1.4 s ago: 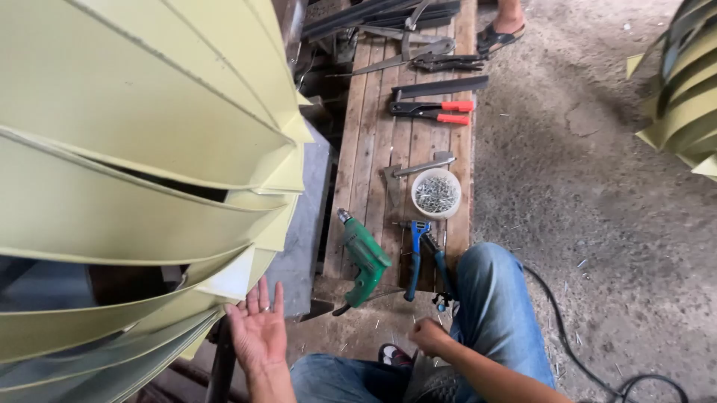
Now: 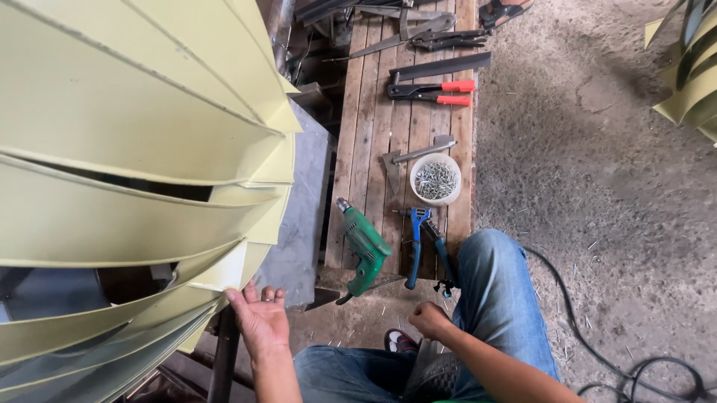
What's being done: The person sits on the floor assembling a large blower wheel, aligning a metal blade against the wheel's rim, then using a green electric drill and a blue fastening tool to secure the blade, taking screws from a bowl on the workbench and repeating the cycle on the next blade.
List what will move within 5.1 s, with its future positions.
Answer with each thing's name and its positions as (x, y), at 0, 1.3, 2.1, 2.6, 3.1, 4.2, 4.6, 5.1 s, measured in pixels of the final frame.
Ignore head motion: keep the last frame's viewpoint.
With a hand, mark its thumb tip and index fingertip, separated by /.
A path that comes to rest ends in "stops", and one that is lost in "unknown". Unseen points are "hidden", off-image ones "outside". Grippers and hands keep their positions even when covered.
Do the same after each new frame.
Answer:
curved pale green metal blade: (95, 326) (100, 299) (96, 299) (91, 224) (112, 214) (52, 323) (58, 336) (60, 331)
left hand: (225, 295)/(247, 277) (229, 288)/(240, 269) (223, 290)/(237, 269) (235, 272)/(244, 267) (212, 286)/(230, 273) (223, 303)/(242, 288) (232, 305)/(243, 298) (230, 300)/(240, 287)
right hand: (411, 317)/(414, 322) (413, 325)/(415, 329) (413, 320)/(415, 325) (287, 276)/(288, 255) (209, 283)/(235, 265) (239, 302)/(248, 286) (240, 322)/(252, 300) (241, 314)/(248, 291)

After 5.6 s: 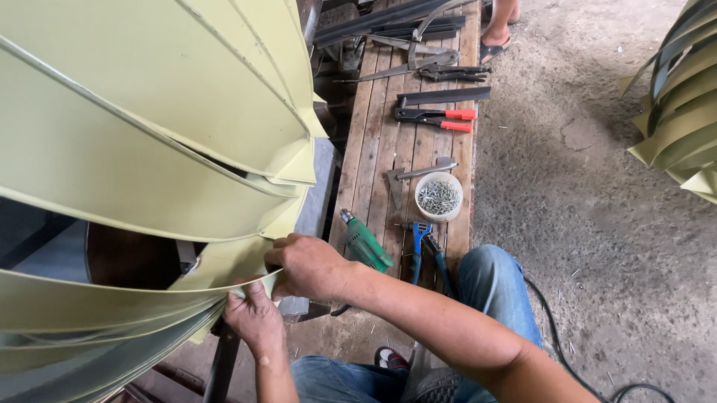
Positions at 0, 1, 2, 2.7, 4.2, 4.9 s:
curved pale green metal blade: (95, 307) (100, 305) (92, 280) (79, 264) (87, 253) (80, 220)
left hand: (250, 279)/(255, 270) (222, 300)/(244, 290) (228, 291)/(241, 287) (251, 266)/(255, 262) (251, 268)/(258, 252) (253, 263)/(264, 257)
right hand: (279, 300)/(272, 270) (276, 303)/(274, 276) (273, 306)/(270, 274) (274, 265)/(264, 236) (273, 258)/(274, 226) (270, 258)/(275, 225)

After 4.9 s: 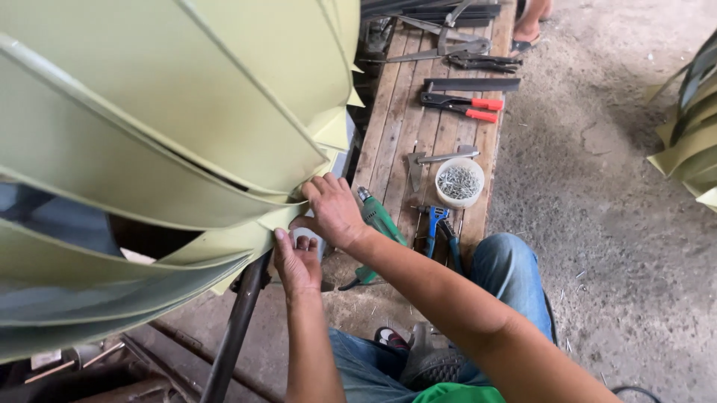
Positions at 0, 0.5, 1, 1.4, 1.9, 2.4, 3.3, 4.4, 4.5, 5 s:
curved pale green metal blade: (118, 168) (115, 171) (130, 191) (124, 173) (264, 136) (277, 137) (289, 131) (301, 136) (304, 135) (307, 131)
left hand: (276, 232)/(285, 228) (278, 236)/(286, 226) (280, 231)/(287, 218) (281, 230)/(288, 213) (297, 218)/(304, 219) (270, 231)/(285, 229) (272, 226)/(279, 217) (278, 224)/(275, 219) (279, 223)/(277, 218) (279, 224)/(287, 221)
right hand: (296, 227)/(303, 194) (296, 231)/(301, 197) (296, 225)/(305, 194) (299, 224)/(303, 188) (297, 216)/(315, 184) (286, 222)/(302, 183) (290, 214)/(309, 183) (283, 217)/(297, 187) stops

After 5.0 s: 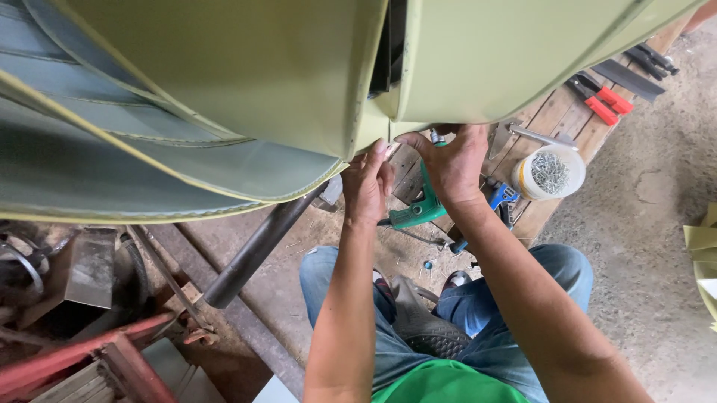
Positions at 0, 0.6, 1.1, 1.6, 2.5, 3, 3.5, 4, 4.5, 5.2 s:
green electric drill: (426, 205) (426, 205) (426, 205) (426, 205) (580, 290) (537, 313) (582, 291) (481, 257) (480, 253) (470, 250)
curved pale green metal blade: (493, 54) (462, 47) (276, 38) (276, 69) (412, 57) (422, 51) (435, 51) (440, 51) (447, 57) (442, 63)
left hand: (381, 144)/(386, 144) (397, 138)/(387, 133) (386, 146)/(373, 136) (391, 146)/(384, 142) (405, 134)/(391, 122) (404, 130)/(382, 110) (408, 129)/(392, 114) (408, 132)/(397, 121) (412, 135)/(398, 122) (402, 144)/(396, 137)
right hand: (398, 138)/(441, 111) (400, 143)/(434, 111) (424, 155)/(462, 121) (452, 207)/(474, 204) (606, 322)/(564, 261) (592, 332)/(521, 280) (585, 357)/(569, 262) (465, 300)/(502, 239) (458, 295)/(497, 239) (446, 291)/(483, 236)

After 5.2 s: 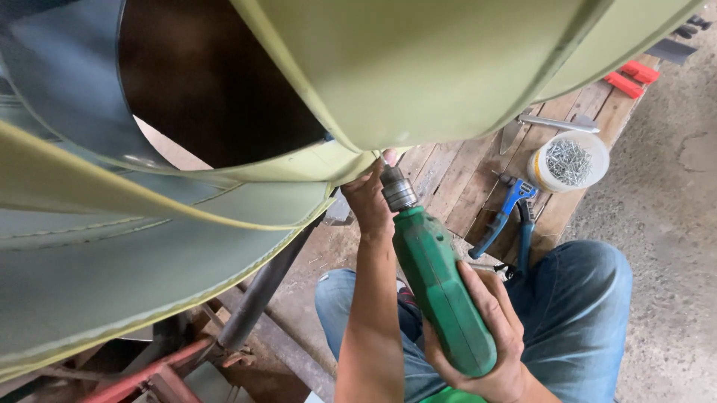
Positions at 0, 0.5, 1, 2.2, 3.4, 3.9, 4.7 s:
green electric drill: (441, 285) (442, 287) (462, 313) (450, 179) stops
blue hand riveter: (512, 210) (512, 210) (512, 210) (514, 209) (424, 183) (421, 182) (399, 174)
curved pale green metal blade: (414, 67) (400, 70) (398, 73) (379, 65) (425, 76) (424, 81) (369, 65)
left hand: (383, 159)/(377, 151) (376, 159)/(372, 149) (381, 152)/(361, 135) (384, 142)/(375, 135) (386, 150)/(381, 137) (385, 153)/(377, 139) (427, 184)/(411, 174)
right hand: (430, 322)/(462, 263) (435, 322)/(465, 258) (454, 348)/(482, 297) (498, 208)/(528, 207) (394, 199)/(426, 177) (391, 199)/(426, 181) (403, 200)/(414, 184)

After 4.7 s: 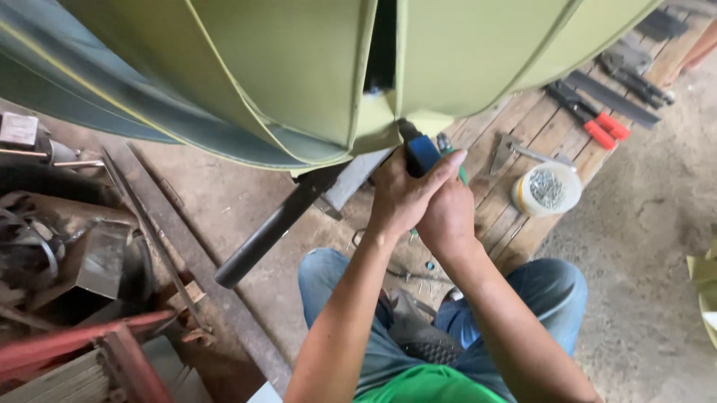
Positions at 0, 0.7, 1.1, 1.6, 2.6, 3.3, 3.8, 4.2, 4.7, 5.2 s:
blue hand riveter: (422, 157) (413, 164) (408, 161) (410, 165) (403, 168) (399, 174) (393, 177) (387, 185) (423, 267) (434, 285)
left hand: (454, 157)/(436, 154) (439, 170)/(427, 161) (438, 157)/(420, 153) (443, 171)/(422, 165) (438, 168)/(420, 162) (453, 169)/(412, 169) (431, 172)/(406, 173) (433, 175)/(411, 185) (428, 298)/(415, 281) (429, 305)/(409, 291)
right hand: (417, 185)/(430, 173) (404, 196)/(410, 175) (403, 214)/(414, 174) (394, 198)/(405, 171) (407, 230)/(420, 185) (392, 226)/(393, 194) (395, 227)/(408, 175) (391, 225)/(405, 194) (407, 317)/(399, 299) (414, 329)/(407, 309)

